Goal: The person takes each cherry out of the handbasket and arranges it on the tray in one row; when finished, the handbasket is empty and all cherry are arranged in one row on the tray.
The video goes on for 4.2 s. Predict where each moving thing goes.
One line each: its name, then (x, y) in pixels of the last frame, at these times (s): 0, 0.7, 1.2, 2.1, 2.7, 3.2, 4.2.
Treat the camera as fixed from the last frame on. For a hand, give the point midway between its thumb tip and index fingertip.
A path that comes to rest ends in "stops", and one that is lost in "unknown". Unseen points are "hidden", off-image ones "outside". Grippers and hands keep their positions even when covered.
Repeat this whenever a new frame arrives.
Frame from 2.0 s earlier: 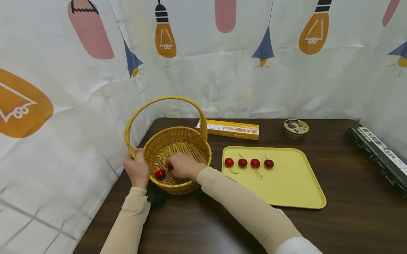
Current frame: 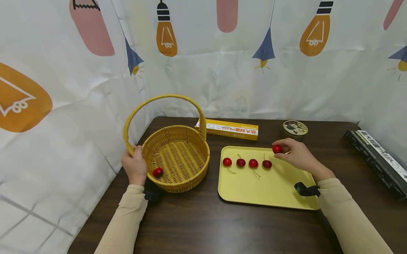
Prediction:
red cherry with stem: (277, 149) (283, 159) (282, 163) (278, 165) stops
right hand: (270, 151) (276, 162) (275, 166) (274, 163) (247, 150) (183, 162) (152, 182)

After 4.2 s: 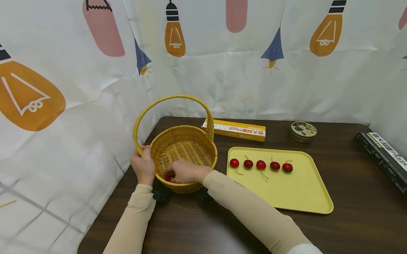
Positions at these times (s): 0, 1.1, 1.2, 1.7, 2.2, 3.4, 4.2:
red cherry with stem: (169, 176) (227, 155) (235, 155) (268, 155) (295, 152) (300, 166) (301, 168)
right hand: (159, 182) (215, 158) (224, 158) (258, 158) (287, 154) (293, 168) (294, 169)

